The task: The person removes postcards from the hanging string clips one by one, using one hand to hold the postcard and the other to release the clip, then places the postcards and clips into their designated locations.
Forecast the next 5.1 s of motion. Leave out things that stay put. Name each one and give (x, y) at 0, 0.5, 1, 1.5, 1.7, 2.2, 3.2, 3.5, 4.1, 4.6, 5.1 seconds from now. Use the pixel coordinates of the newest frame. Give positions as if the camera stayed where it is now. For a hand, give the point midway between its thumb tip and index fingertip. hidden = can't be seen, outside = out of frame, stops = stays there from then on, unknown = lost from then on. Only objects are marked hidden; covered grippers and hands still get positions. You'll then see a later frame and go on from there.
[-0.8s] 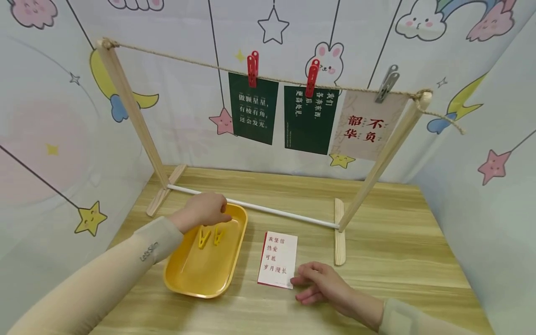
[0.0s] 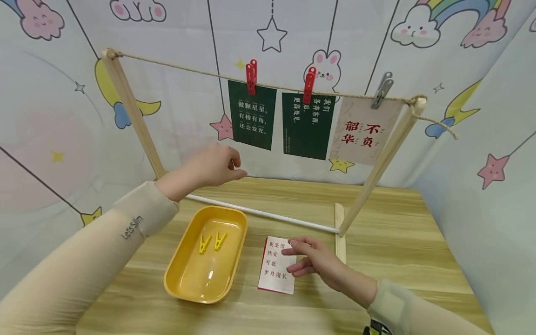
green postcard with horizontal text: (252, 114) (252, 114) (252, 114) (252, 114) (252, 114) (252, 114) (249, 120) (248, 122) (250, 123) (253, 127) (252, 140)
red clip: (251, 77) (251, 77) (251, 77) (251, 77) (251, 77) (252, 77) (249, 81) (249, 82) (250, 77) (246, 67) (243, 68)
left hand: (238, 174) (244, 135) (242, 91) (240, 64) (245, 58) (251, 65) (249, 73) (248, 75) (248, 70) (243, 59) (240, 61)
right hand: (285, 241) (282, 225) (277, 204) (265, 182) (260, 172) (259, 153) (253, 151) (252, 155) (254, 156) (257, 159) (258, 170)

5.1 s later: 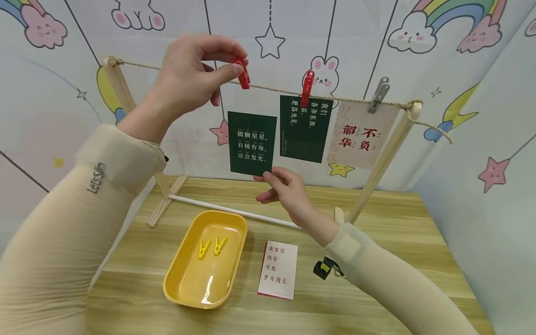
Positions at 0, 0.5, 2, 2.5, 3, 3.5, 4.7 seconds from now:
green postcard with horizontal text: (252, 144) (260, 159) (278, 198) (282, 213) (283, 223) (283, 238) (281, 265)
red clip: (242, 73) (240, 95) (225, 188) (223, 214) (217, 235) (207, 260) (200, 272)
left hand: (240, 67) (238, 90) (227, 183) (225, 209) (218, 230) (208, 252) (199, 262)
right hand: (258, 175) (266, 187) (284, 223) (287, 236) (287, 247) (287, 261) (288, 288)

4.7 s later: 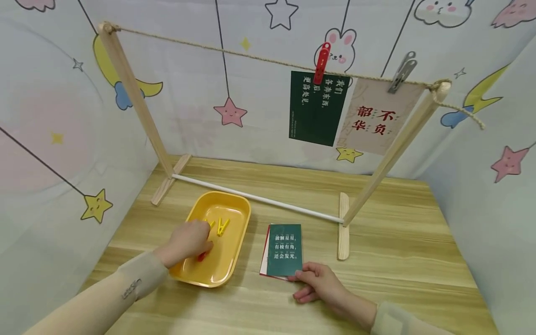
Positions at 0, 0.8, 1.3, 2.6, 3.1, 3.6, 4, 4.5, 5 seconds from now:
left hand: (202, 244) (204, 238) (201, 239) (218, 210) (246, 173) (260, 128) (275, 101) (298, 67) (313, 50)
right hand: (290, 272) (289, 276) (288, 277) (291, 264) (294, 239) (296, 210) (298, 186) (302, 164) (306, 153)

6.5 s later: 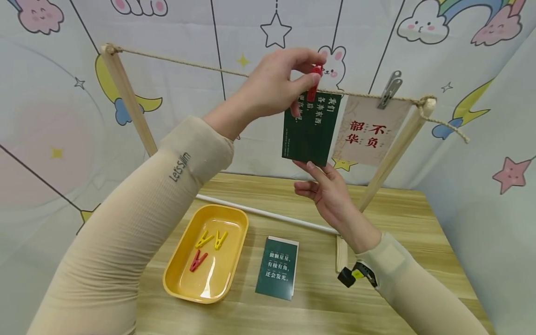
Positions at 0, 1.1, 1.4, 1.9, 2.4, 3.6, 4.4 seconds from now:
green postcard with sideways text: (311, 129) (304, 137) (305, 139) (306, 149) (303, 169) (288, 214) (287, 247)
red clip: (314, 83) (312, 68) (312, 62) (301, 76) (278, 112) (230, 204) (216, 255)
left hand: (318, 72) (313, 61) (313, 56) (301, 72) (280, 112) (232, 201) (215, 250)
right hand: (301, 156) (297, 167) (298, 169) (300, 178) (298, 196) (290, 239) (290, 269)

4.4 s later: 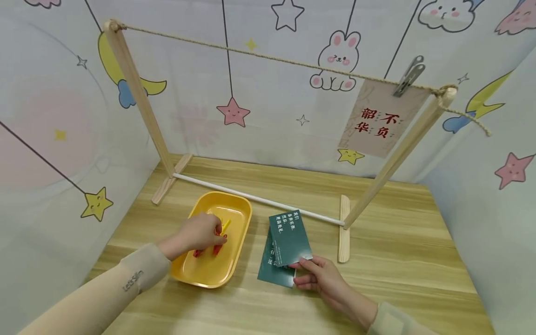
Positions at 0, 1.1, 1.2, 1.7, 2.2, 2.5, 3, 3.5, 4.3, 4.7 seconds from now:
green postcard with sideways text: (291, 238) (290, 254) (289, 255) (288, 259) stops
red clip: (219, 244) (215, 253) stops
left hand: (218, 239) (212, 246) (212, 246) (214, 245) (215, 242) (217, 236) (237, 210) (292, 156) (389, 70) (399, 66)
right hand: (292, 259) (289, 277) (287, 278) (285, 283) (284, 286) (286, 285) (293, 262) (304, 226) (342, 162) (351, 157)

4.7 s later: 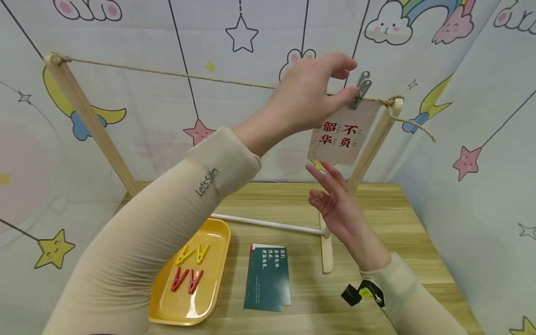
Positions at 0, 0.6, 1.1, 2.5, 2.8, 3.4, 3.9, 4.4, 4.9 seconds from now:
pale pink postcard with large red characters: (339, 133) (339, 133) (337, 134) (339, 140) (337, 141) (326, 155) (313, 167) (300, 183) (293, 197)
grey clip: (360, 90) (360, 91) (361, 90) (358, 74) (352, 65) (330, 67) (304, 96) (283, 134) (253, 172)
left hand: (350, 80) (362, 80) (364, 77) (358, 59) (352, 50) (329, 55) (303, 86) (281, 129) (253, 169)
right hand: (319, 168) (326, 167) (324, 161) (328, 170) (328, 172) (318, 183) (308, 198) (297, 210) (291, 226)

